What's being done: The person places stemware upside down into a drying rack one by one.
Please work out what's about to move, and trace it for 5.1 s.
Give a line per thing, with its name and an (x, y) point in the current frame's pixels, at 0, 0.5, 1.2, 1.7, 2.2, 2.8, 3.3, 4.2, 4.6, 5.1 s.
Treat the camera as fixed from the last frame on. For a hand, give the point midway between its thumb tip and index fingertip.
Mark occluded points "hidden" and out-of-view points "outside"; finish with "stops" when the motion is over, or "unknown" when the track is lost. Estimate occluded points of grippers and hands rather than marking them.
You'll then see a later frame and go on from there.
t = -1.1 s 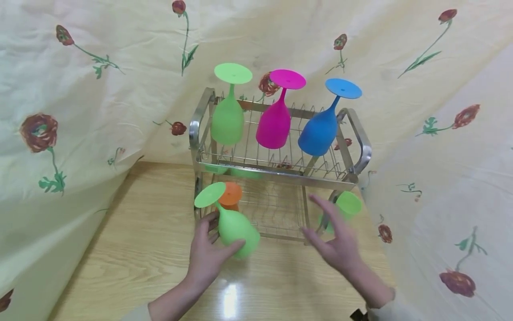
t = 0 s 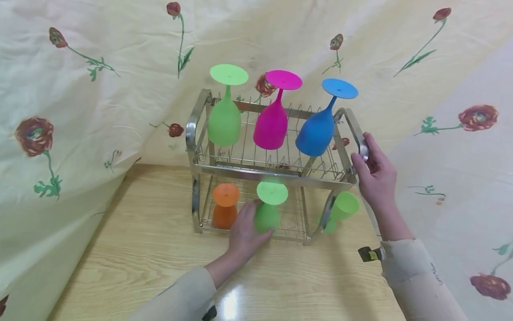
left hand: (277, 216) (275, 211) (268, 213) (268, 213) (267, 217) (258, 235) (231, 234) (212, 225) stops
right hand: (370, 144) (369, 143) (369, 144) (369, 143) (369, 143) (380, 159) (373, 197) (356, 204) (355, 204) (364, 205)

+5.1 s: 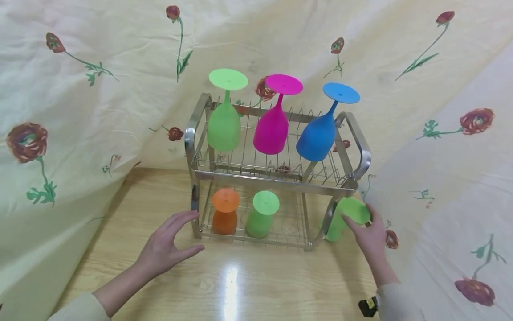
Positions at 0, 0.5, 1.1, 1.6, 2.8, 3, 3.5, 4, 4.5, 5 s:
light green plastic wine glass: (345, 218) (355, 249) (286, 246) (259, 239) (241, 240) (234, 243) (232, 244) (233, 244) (232, 239) (233, 239)
left hand: (208, 231) (215, 233) (230, 239) (246, 247) (233, 246) (228, 244) (223, 240) (224, 238) (225, 250) (225, 242)
right hand: (366, 210) (381, 234) (312, 233) (286, 229) (274, 234) (272, 237) (258, 244) stops

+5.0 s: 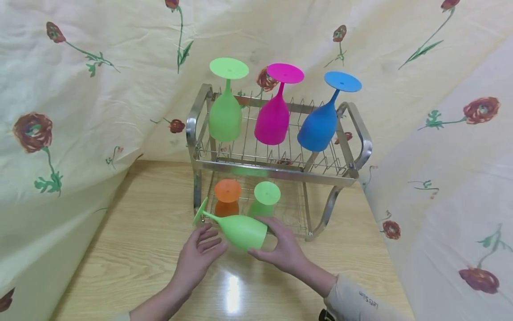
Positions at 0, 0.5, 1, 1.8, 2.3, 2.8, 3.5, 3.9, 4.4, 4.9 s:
light green plastic wine glass: (235, 228) (233, 229) (233, 227) (233, 225) (228, 227) (255, 230) (303, 216) (306, 209) stops
left hand: (228, 232) (234, 223) (237, 221) (239, 222) (235, 223) (265, 232) (313, 224) (314, 214) stops
right hand: (259, 235) (255, 236) (254, 236) (252, 236) (275, 231) (370, 178) (379, 141) (373, 138) stops

